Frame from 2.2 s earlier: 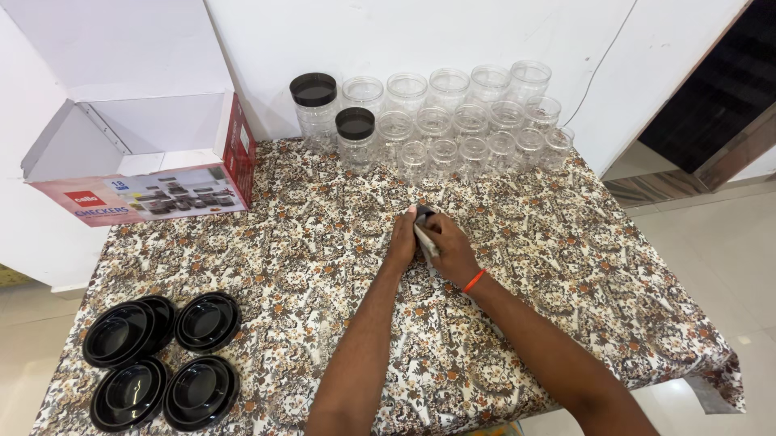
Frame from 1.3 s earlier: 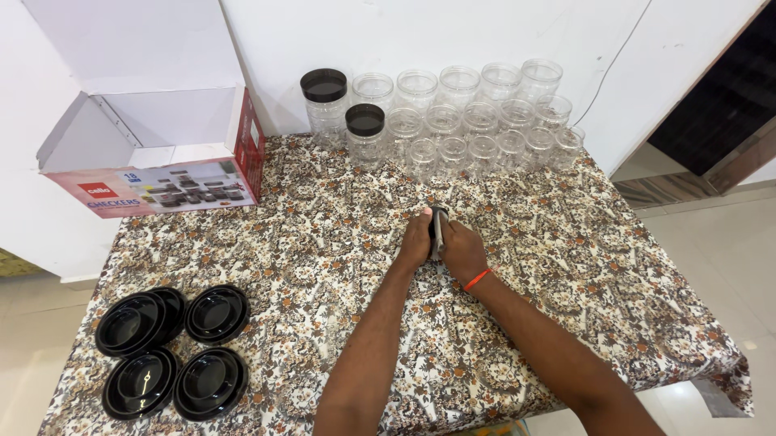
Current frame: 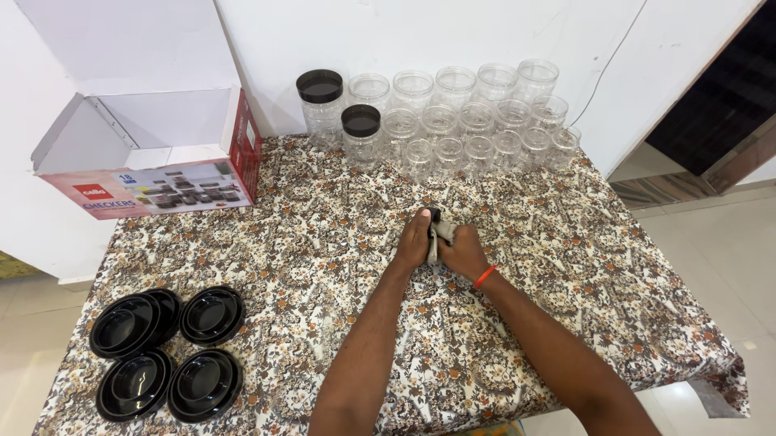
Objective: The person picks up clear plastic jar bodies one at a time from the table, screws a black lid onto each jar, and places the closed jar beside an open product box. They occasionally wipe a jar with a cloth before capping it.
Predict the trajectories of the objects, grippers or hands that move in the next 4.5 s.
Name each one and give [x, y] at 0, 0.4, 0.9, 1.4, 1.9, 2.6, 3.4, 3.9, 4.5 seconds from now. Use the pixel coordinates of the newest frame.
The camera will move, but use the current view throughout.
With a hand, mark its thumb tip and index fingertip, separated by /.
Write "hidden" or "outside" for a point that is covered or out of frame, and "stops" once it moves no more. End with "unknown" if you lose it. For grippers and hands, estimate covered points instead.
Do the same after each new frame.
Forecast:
small black lid: [433, 219] [402, 210] [403, 211] [429, 221] [434, 192] [416, 143] [434, 189] [434, 195] [427, 198]
beige cloth: [440, 235] [449, 227] [425, 258] [425, 258] [425, 258] [425, 258] [425, 258] [425, 258] [469, 239]
small clear jar: [418, 159] [418, 159] [418, 159] [418, 159] [418, 159] [415, 161] [406, 209] [393, 208] [390, 209]
left hand: [423, 213]/[439, 223] [381, 201]/[416, 207] [384, 201]/[419, 208] [409, 204]/[426, 216] [397, 202]/[418, 213] [398, 201]/[420, 214] [431, 210]/[397, 187] [415, 209]/[390, 195] [414, 206]/[386, 195]
right hand: [438, 239]/[436, 244] [455, 223]/[450, 221] [432, 238]/[432, 237] [426, 241]/[428, 233] [436, 208]/[438, 203] [412, 165]/[417, 148] [445, 207]/[442, 195] [441, 215]/[437, 206] [483, 219]/[478, 218]

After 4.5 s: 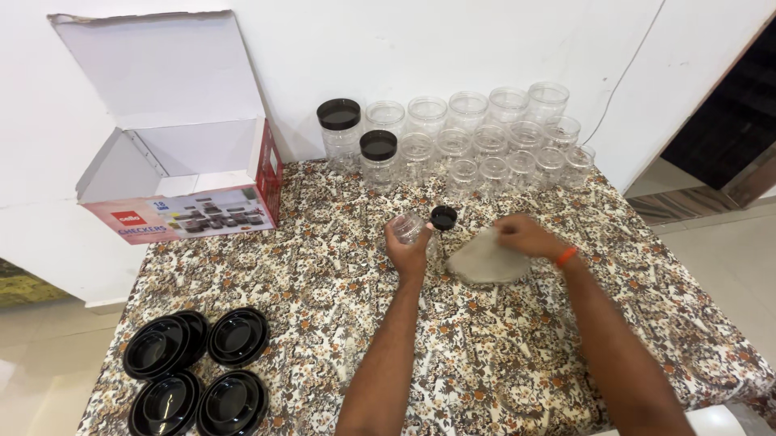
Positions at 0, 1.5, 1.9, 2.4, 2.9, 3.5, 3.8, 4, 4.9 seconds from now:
small black lid: [444, 218] [452, 225] [455, 222] [423, 223] [424, 224] [424, 228] [424, 225] stops
beige cloth: [487, 258] [545, 249] stops
small clear jar: [407, 229] [432, 231] [431, 225] [399, 228] stops
left hand: [431, 226]/[403, 216] [444, 245]/[433, 214] [441, 248]/[417, 207] [401, 249]/[387, 217] [402, 245]/[391, 209] [403, 250]/[391, 210] stops
right hand: [500, 238]/[495, 238] [450, 248]/[444, 209] [452, 240]/[453, 208] [425, 241]/[419, 208] [425, 240]/[423, 208] [427, 227]/[429, 224] [433, 223]/[427, 215] [425, 225]/[425, 224] [421, 235]/[418, 221]

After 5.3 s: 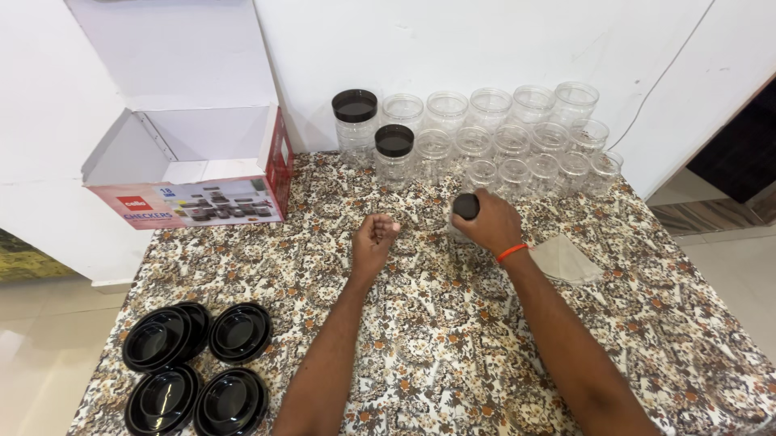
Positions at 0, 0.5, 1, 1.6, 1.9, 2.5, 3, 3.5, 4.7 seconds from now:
medium black lid: [394, 139] [388, 137] [416, 178] [423, 214] [419, 206] [410, 190] [402, 201] [418, 217] [436, 260]
medium clear jar: [395, 165] [395, 165] [395, 165] [387, 159] [369, 210] [368, 209] [388, 218] [400, 226] [385, 213]
left hand: [399, 227]/[393, 222] [383, 219]/[383, 229] [383, 220]/[381, 228] [384, 222]/[378, 221] [388, 226]/[343, 201] [390, 228]/[341, 205] [401, 236]/[367, 202] [403, 247]/[383, 207] [399, 238]/[362, 201]
right hand: [453, 215]/[474, 202] [391, 174]/[390, 142] [406, 196]/[410, 194] [385, 176]/[390, 164] [385, 212]/[382, 212] [404, 208]/[406, 171] [405, 232]/[400, 176] [409, 209]/[441, 217] [453, 217]/[463, 189]

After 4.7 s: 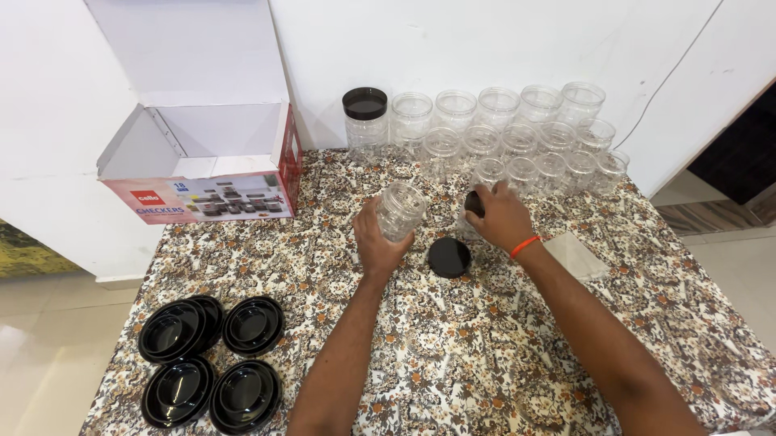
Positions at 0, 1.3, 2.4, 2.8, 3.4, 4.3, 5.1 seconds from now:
small black lid: [477, 203] [424, 213] hidden hidden hidden hidden hidden
small clear jar: [469, 220] [409, 223] hidden hidden hidden hidden hidden
medium black lid: [449, 257] [452, 194] [440, 221] [452, 237] [481, 223] [486, 217] [494, 221]
medium clear jar: [399, 211] [411, 220] [420, 226] [428, 234] [456, 205] [461, 201] [471, 198]
large black lid: [365, 102] [365, 102] [365, 102] [365, 102] [365, 102] [371, 97] [416, 217]
large clear jar: [366, 134] [366, 134] [366, 134] [366, 134] [366, 134] [372, 130] [365, 185]
left hand: [412, 235]/[377, 198] [418, 240]/[392, 199] [425, 246]/[411, 206] [425, 252]/[431, 220] [414, 225]/[393, 185] [390, 123]/[358, 99] [384, 224]/[425, 214]
right hand: [467, 215]/[477, 187] [442, 212]/[449, 179] [444, 254]/[443, 192] [449, 240]/[456, 236] [465, 228]/[486, 209] [469, 224]/[489, 208] [477, 221]/[498, 212]

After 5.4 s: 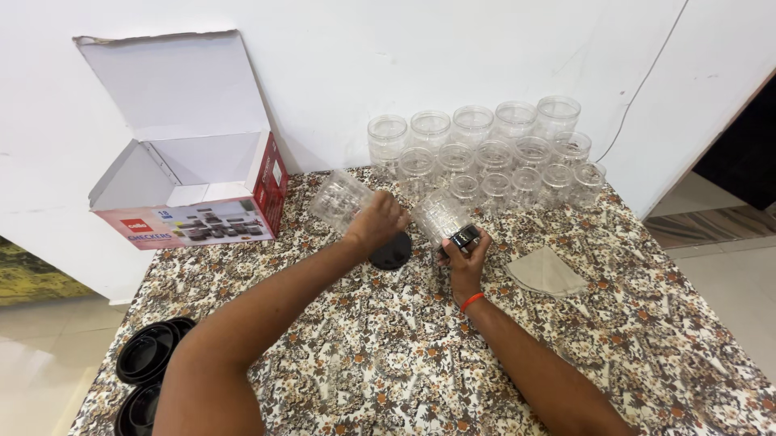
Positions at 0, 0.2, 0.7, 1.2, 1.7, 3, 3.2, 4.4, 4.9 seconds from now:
medium black lid: [462, 240] [462, 237] [431, 235] [375, 218] [347, 215] hidden hidden hidden hidden
medium clear jar: [440, 217] [439, 218] [404, 232] [362, 225] [343, 227] hidden hidden hidden hidden
large black lid: [390, 249] [390, 249] [390, 249] [390, 249] [386, 230] [379, 238] [380, 234] [284, 192] [285, 196]
large clear jar: [342, 202] [344, 204] [357, 224] [354, 225] [342, 226] [363, 242] [367, 239] [295, 219] [295, 224]
left hand: [364, 236]/[407, 211] [360, 232]/[385, 185] [379, 255]/[400, 206] [384, 249]/[361, 198] [365, 242]/[315, 204] [378, 263]/[368, 213] [381, 264]/[369, 213] [307, 237]/[281, 232] [346, 235]/[347, 239]
right hand: [447, 240]/[470, 229] [448, 241]/[468, 222] [417, 254]/[446, 215] [398, 272]/[423, 228] [382, 247]/[399, 208] [393, 266]/[373, 213] [388, 264]/[378, 212] [389, 204]/[391, 174] [378, 165]/[387, 152]

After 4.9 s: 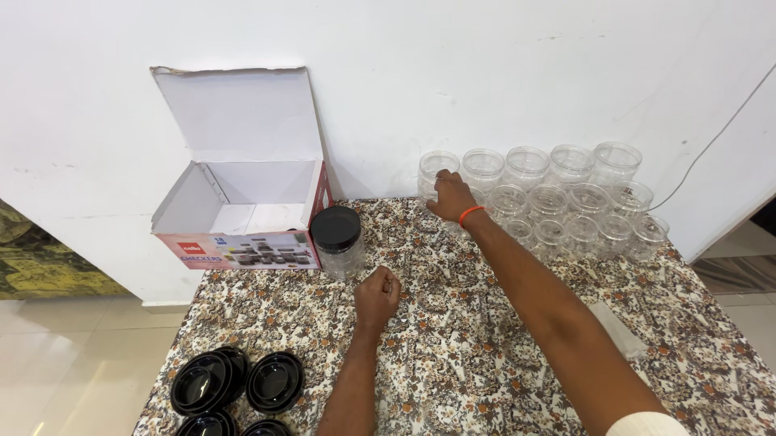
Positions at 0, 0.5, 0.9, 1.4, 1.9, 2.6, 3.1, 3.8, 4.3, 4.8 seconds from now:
large clear jar: [438, 179] [416, 244] [429, 260] stops
large black lid: [275, 381] [275, 381] [275, 381] [287, 380] [509, 320] [468, 336] [477, 337] [472, 309] [423, 319] [408, 317]
medium black lid: [275, 380] [275, 380] [275, 380] [388, 350] [506, 318] hidden hidden [476, 340] [474, 331] [523, 324]
small black lid: [275, 384] [275, 384] [275, 384] [387, 352] [503, 319] hidden hidden hidden hidden [474, 326]
small clear jar: [518, 234] [518, 234] [518, 234] [518, 234] [518, 234] [518, 234] [519, 249] [494, 269] stops
left hand: [391, 275]/[391, 280] [405, 280]/[383, 259] [341, 362]/[308, 313] [311, 404]/[284, 354] [507, 364]/[504, 285] [425, 290]/[412, 279] [467, 324]/[455, 315] [488, 330]/[466, 301] [414, 298]/[407, 315] [481, 351]/[463, 313]
right hand: [428, 204]/[438, 191] [429, 271]/[430, 261] [451, 280]/[449, 269] [453, 304]/[451, 302] [526, 292]/[484, 298] [448, 362]/[455, 305] [521, 264]/[525, 246] [507, 285]/[509, 276] [470, 358]/[468, 306] [519, 349]/[521, 299]

